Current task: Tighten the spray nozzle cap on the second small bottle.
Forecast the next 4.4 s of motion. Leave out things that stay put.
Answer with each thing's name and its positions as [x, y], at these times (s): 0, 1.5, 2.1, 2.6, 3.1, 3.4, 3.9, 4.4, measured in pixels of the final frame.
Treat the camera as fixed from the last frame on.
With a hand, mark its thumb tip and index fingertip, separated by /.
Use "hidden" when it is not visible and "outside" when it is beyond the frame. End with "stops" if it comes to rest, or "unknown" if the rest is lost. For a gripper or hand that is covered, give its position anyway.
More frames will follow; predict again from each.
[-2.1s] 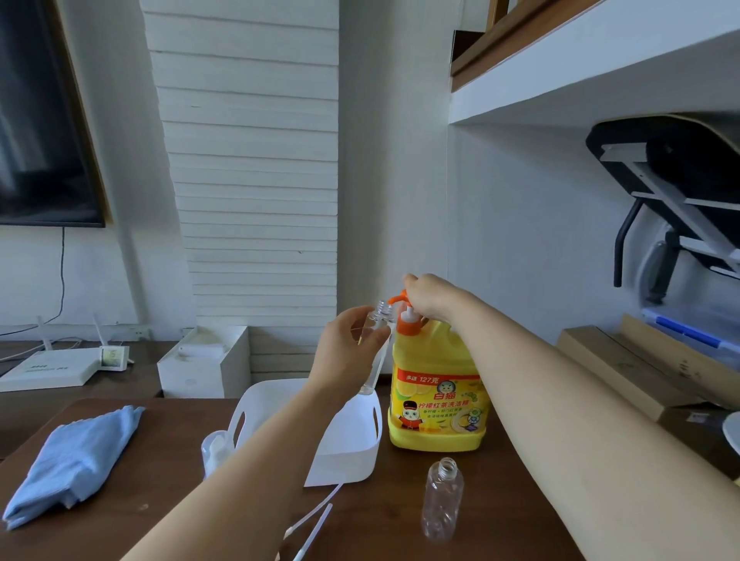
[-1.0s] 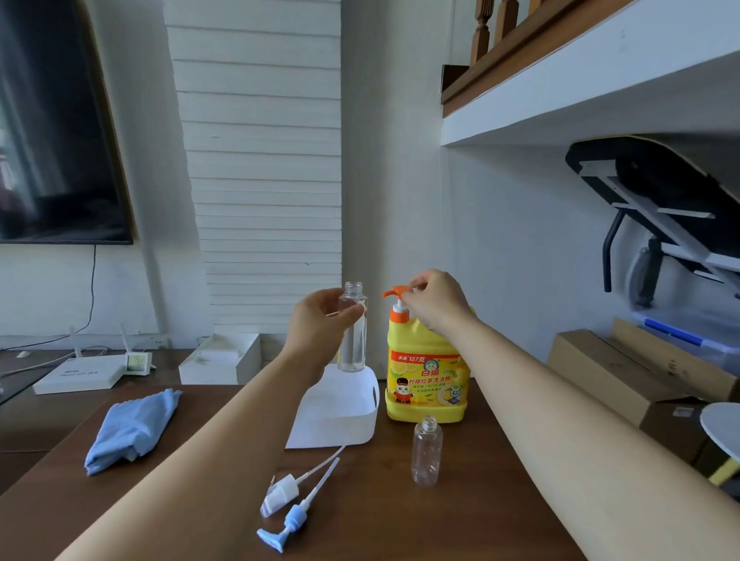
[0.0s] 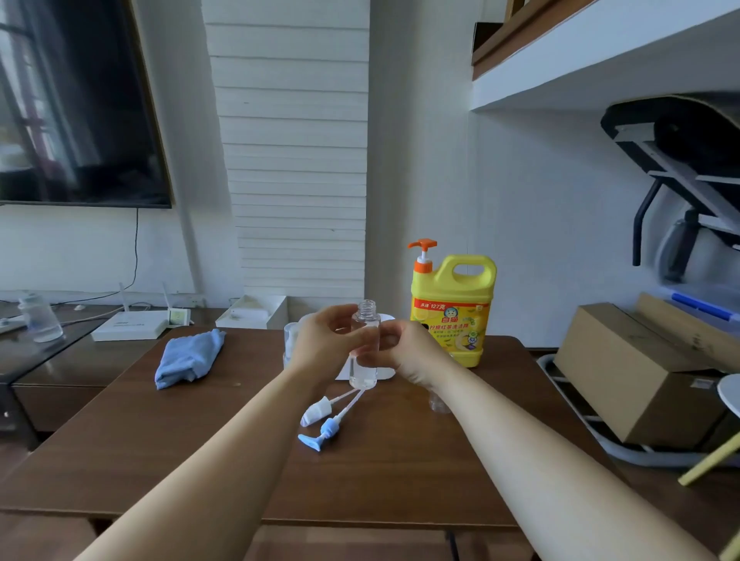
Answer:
clear small spray bottle: [365, 346] [375, 392] [383, 394] [384, 394] [378, 391] [374, 386] [368, 382] [369, 381]
white spray nozzle cap with tube: [319, 409] [325, 399] [305, 348] [301, 330] [325, 320] [347, 326] [359, 332] [363, 330]
left hand: [377, 328]/[359, 304] [321, 401]/[323, 391] [310, 345]/[291, 327] [306, 321]/[290, 312] [340, 314]/[316, 298] [366, 332]/[338, 311] [366, 338]/[355, 317] [370, 336]/[363, 315]
right hand: [354, 364]/[359, 342] [365, 407]/[370, 385] [375, 408]/[378, 388] [375, 411]/[380, 390] [367, 408]/[374, 386] [365, 404]/[366, 386] [361, 395]/[365, 380] [360, 393]/[365, 379]

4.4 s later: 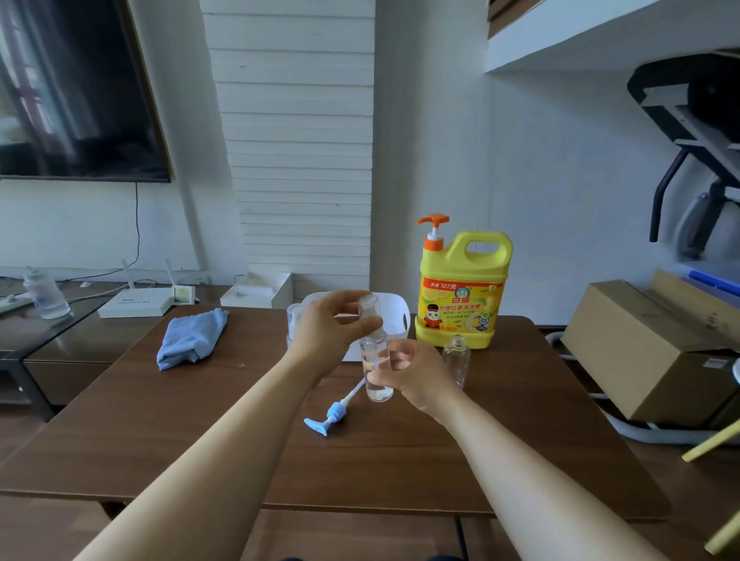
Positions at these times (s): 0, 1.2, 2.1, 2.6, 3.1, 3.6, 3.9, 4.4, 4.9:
clear small spray bottle: [377, 365] [379, 362] [370, 350] [371, 361] stops
white spray nozzle cap with tube: [370, 312] [375, 312] [368, 296] [376, 304] [383, 307] [376, 303] [381, 305] stops
left hand: [378, 319]/[371, 296] [382, 312]/[380, 288] [380, 340]/[380, 326] [381, 350]/[381, 332] [387, 353]/[384, 337] [380, 345]/[374, 328] [387, 347]/[383, 329] stops
right hand: [367, 377]/[373, 363] [369, 373]/[367, 351] [366, 359]/[360, 338] [372, 306]/[367, 284] [367, 310]/[377, 288] [371, 291]/[368, 279] [365, 298]/[368, 285] [368, 293]/[382, 286] [367, 295]/[380, 284]

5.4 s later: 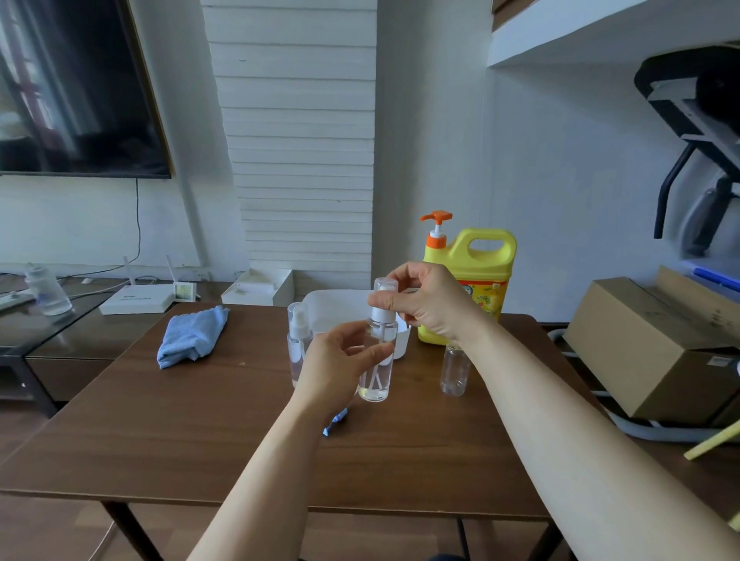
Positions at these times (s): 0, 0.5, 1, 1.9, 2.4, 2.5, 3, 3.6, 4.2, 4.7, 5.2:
white spray nozzle cap with tube: [384, 302] [385, 307] [382, 310] [383, 311] [378, 305] [379, 306] [376, 306] [370, 298] stops
left hand: [392, 345]/[387, 326] [392, 349]/[388, 332] [387, 353]/[385, 335] [390, 352]/[386, 336] [385, 346]/[383, 328] [384, 346]/[382, 327] [384, 347]/[378, 333] [380, 342]/[367, 329] [382, 343]/[374, 329] [381, 341]/[380, 335] [380, 338]/[376, 324]
right hand: [368, 298]/[383, 288] [371, 300]/[382, 291] [362, 307]/[382, 296] [361, 306]/[387, 299] [369, 306]/[369, 290] [374, 310]/[372, 290] [362, 294]/[374, 289] [368, 312]/[366, 291] [371, 310]/[368, 287] [368, 312]/[369, 291] [365, 297]/[371, 279]

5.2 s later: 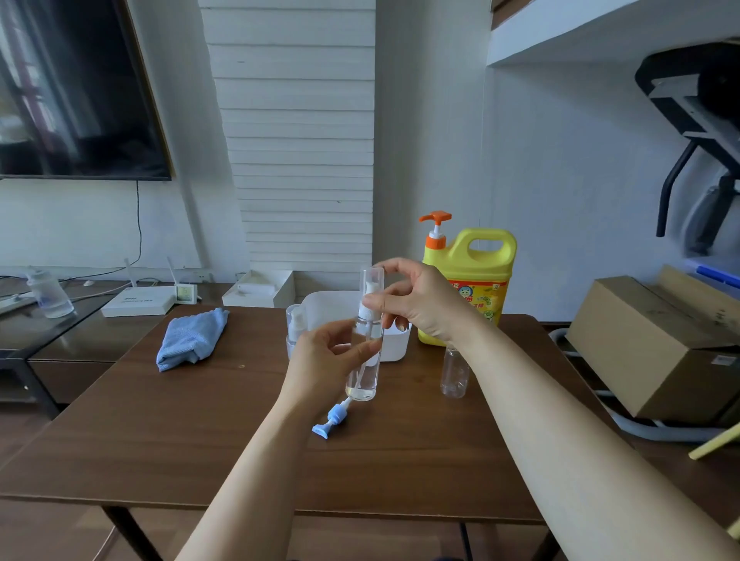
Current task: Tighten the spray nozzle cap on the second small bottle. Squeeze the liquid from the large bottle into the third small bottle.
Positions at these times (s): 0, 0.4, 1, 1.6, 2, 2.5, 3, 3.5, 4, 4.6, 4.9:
clear small spray bottle: [364, 361] [363, 367] [361, 364] [369, 356] [349, 362] stops
white spray nozzle cap with tube: [371, 298] [369, 307] [370, 309] [379, 313] [351, 321] [345, 324] [345, 324] [345, 324] hidden hidden hidden
clear round-shouldered small bottle: [454, 371] [454, 371] [454, 371] [454, 371] [454, 371] [454, 371] [454, 371] [488, 340] [433, 233] [422, 206] [413, 206]
blue pump cap with tube: [336, 414] [336, 414] [336, 414] [333, 411] [328, 413] [372, 385] stops
left hand: [379, 341]/[375, 326] [375, 350]/[377, 338] [373, 352]/[357, 333] [336, 411]/[340, 399] [333, 414]/[340, 402] [344, 392]/[343, 377] [456, 376]/[428, 336] [472, 352]/[458, 333] [422, 258]/[409, 250] [427, 241]/[413, 234] [421, 237]/[405, 222]
right hand: [363, 299]/[369, 281] [360, 323]/[363, 309] [356, 334]/[362, 331] [365, 334]/[374, 327] [342, 340]/[351, 338] [358, 331]/[371, 309] [462, 293]/[449, 291] [479, 277]/[464, 277] [452, 190]/[440, 205] [432, 230]/[439, 219] [432, 230]/[437, 224]

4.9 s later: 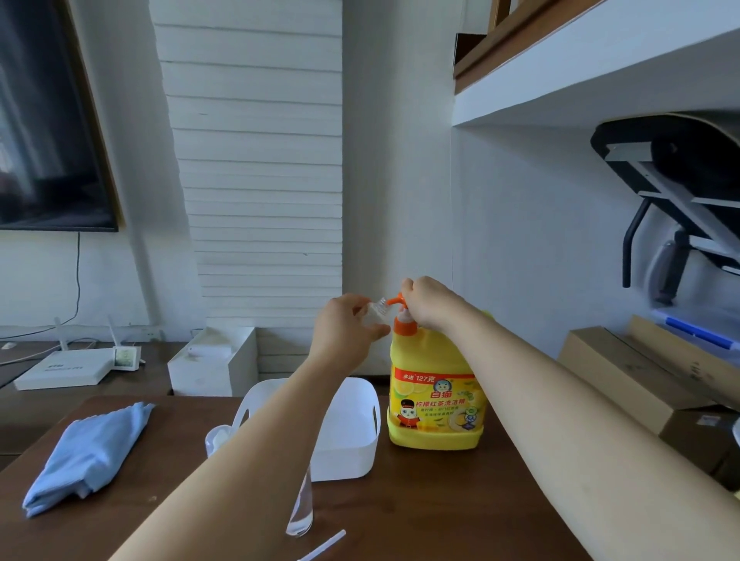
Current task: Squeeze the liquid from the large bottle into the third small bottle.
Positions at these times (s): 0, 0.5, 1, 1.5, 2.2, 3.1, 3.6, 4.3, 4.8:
clear round-shouldered small bottle: [368, 324] [368, 325] [359, 327] [355, 322] [352, 328] stops

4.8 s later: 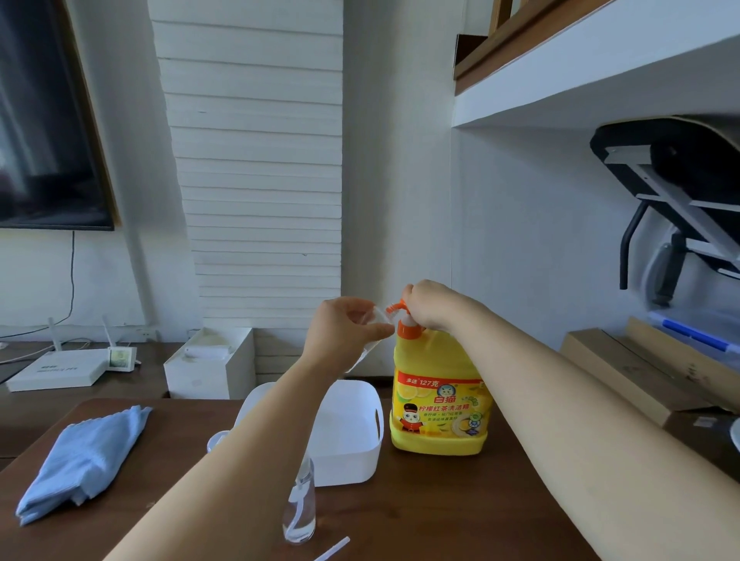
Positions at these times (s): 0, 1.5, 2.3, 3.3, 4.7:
left hand: [394, 325]/[373, 303] [400, 322]/[382, 310] [399, 321]/[379, 316] [393, 320]/[377, 306] [394, 332]/[377, 328]

